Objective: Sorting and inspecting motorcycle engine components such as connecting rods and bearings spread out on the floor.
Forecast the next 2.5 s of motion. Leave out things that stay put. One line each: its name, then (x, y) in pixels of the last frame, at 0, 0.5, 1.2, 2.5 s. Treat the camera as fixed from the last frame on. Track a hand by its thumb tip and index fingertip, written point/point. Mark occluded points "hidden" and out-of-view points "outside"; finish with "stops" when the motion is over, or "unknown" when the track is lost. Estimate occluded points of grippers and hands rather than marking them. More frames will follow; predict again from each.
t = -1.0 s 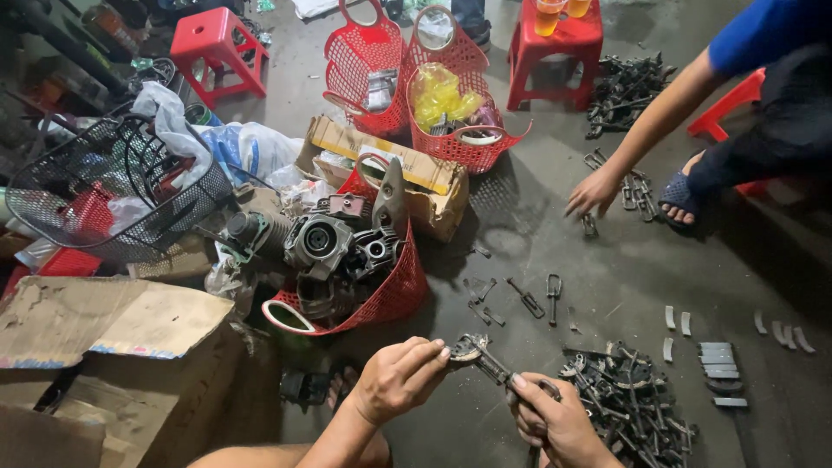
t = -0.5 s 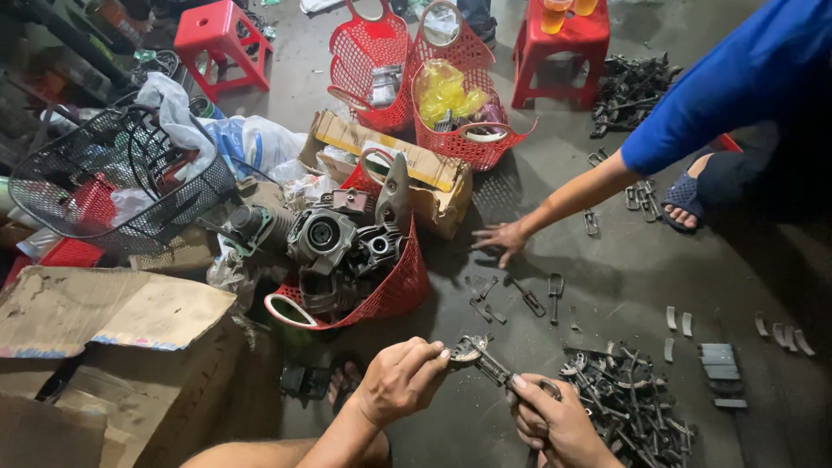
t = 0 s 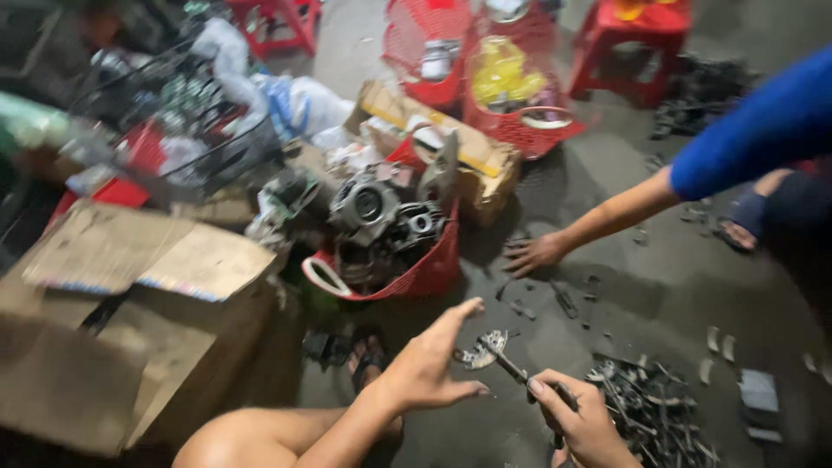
metal connecting rod with curved bearing end: (508, 365) (475, 368) (476, 373) (495, 371)
left hand: (482, 385)/(476, 305) (454, 391)/(456, 338) (455, 377)/(453, 357) (481, 388)/(493, 373)
right hand: (535, 390)/(533, 398) (507, 384)/(506, 392) (506, 382)/(506, 380) (511, 358)/(522, 365)

